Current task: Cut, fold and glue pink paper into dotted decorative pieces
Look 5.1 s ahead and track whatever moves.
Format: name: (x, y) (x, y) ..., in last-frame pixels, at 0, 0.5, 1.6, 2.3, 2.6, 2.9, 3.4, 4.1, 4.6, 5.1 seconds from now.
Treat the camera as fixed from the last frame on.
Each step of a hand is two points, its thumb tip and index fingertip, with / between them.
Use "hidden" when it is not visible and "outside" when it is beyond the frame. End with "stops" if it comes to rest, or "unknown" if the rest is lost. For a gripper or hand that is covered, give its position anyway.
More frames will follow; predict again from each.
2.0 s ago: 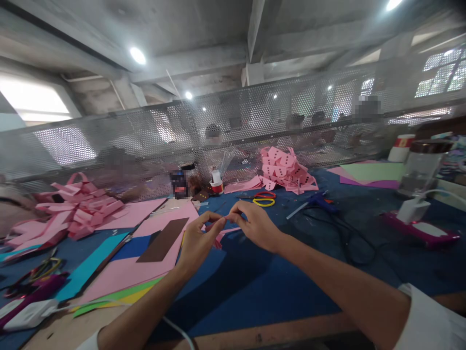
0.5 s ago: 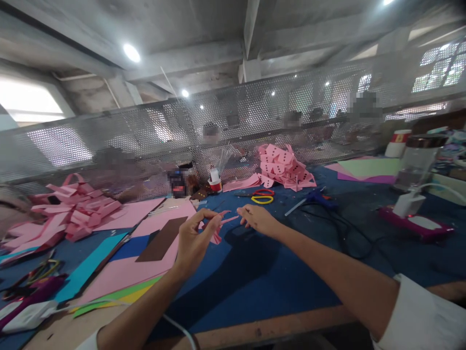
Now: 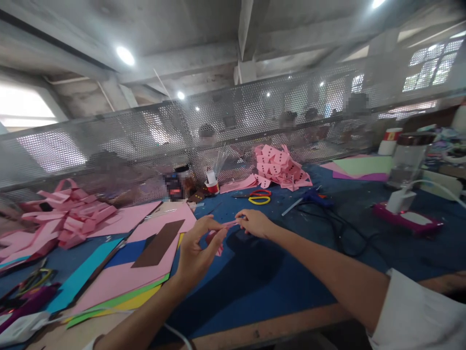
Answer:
pink dotted paper glasses: (218, 239) (220, 266) (213, 273) (212, 274) (211, 274) (211, 273) stops
left hand: (224, 231)/(226, 235) (221, 235)/(230, 232) (216, 220)/(217, 223) (217, 222)/(219, 222) (217, 222)/(218, 222) (217, 222)/(218, 222) (217, 223)/(218, 224) (218, 223)/(220, 224) (218, 222)/(221, 222) (218, 222)/(223, 221)
right hand: (237, 220)/(235, 220) (233, 214)/(231, 216) (224, 218)/(220, 218) (223, 220)/(220, 220) (223, 218)/(220, 219) (223, 221)/(220, 221) (224, 223)/(220, 223) (222, 218)/(220, 219) stops

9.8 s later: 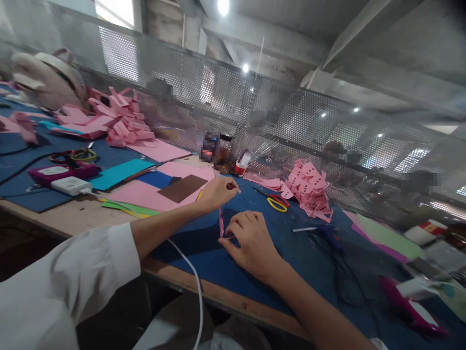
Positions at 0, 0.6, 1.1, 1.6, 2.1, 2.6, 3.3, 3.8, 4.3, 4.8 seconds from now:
pink dotted paper glasses: (221, 225) (225, 221) (228, 217) (232, 214) (232, 214) (235, 209) (239, 210) (238, 213) stops
left hand: (239, 190)/(238, 191) (235, 190)/(237, 194) (235, 189)/(237, 193) (234, 191)/(236, 193) (236, 190)/(236, 193) (236, 190)/(237, 194) (234, 192)/(233, 199) (232, 196)/(233, 200) stops
right hand: (221, 241)/(227, 234) (233, 229)/(236, 227) (239, 226)/(237, 226) (245, 218)/(245, 218) (241, 224)/(244, 220) (252, 215)/(250, 216) (259, 209)/(257, 209) (257, 211)/(255, 211) (259, 208)/(256, 207) (257, 207)/(257, 206)

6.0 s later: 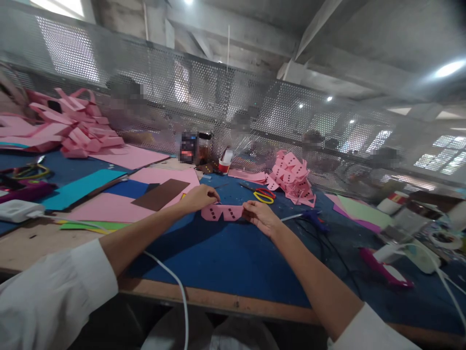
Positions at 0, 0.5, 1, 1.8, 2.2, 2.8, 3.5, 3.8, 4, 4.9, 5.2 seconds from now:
right hand: (242, 204)/(248, 204) (240, 204)/(248, 204) (244, 200)/(246, 201) (247, 200)/(245, 205) (249, 208)/(246, 205) (248, 207)/(248, 209) (249, 206)/(247, 208) (250, 206)/(247, 208) (250, 207)/(247, 208) (241, 210)/(238, 208) (244, 209)/(238, 207)

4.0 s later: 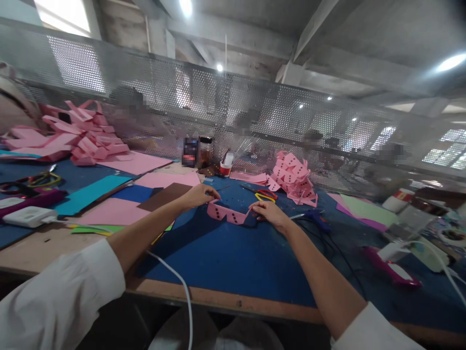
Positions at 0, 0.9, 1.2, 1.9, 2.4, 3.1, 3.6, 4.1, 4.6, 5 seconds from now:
pink dotted paper glasses: (226, 214) (226, 213) (228, 213) (230, 209) (229, 211) (261, 166) (296, 161) (295, 160) stops
left hand: (214, 199)/(220, 200) (212, 200)/(219, 201) (213, 200)/(221, 201) (211, 201)/(218, 205) (209, 202)/(218, 205) (210, 189)/(217, 183) (212, 189)/(218, 187) stops
right hand: (252, 208)/(249, 210) (243, 211)/(239, 209) (246, 210)/(240, 208) (248, 207)/(243, 205) (248, 207)/(242, 206) (282, 167)/(278, 165) (310, 158)/(312, 154) unknown

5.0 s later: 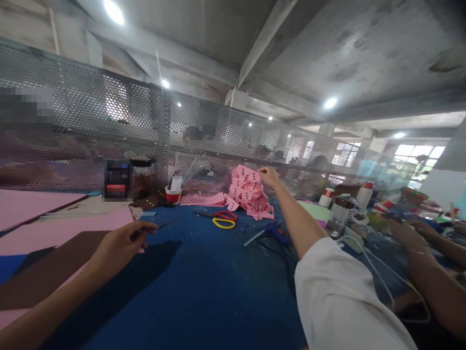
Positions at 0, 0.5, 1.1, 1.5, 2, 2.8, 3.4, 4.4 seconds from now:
triangular pink paper sheet: (80, 224) (80, 224) (80, 224) (80, 224) (80, 224) (80, 224) (95, 230) (118, 204)
left hand: (149, 234)/(156, 228) (148, 232)/(154, 229) (149, 234)/(155, 230) (149, 232)/(155, 230) (150, 237)/(164, 234) (64, 284)/(65, 266) (113, 249)/(132, 241) (74, 205)/(83, 199)
right hand: (256, 172)/(258, 169) (252, 169)/(254, 167) (251, 174)/(253, 173) (255, 169)/(257, 167) (223, 153)/(219, 152) (184, 277)/(173, 280) (189, 273)/(181, 275) (195, 257)/(187, 254)

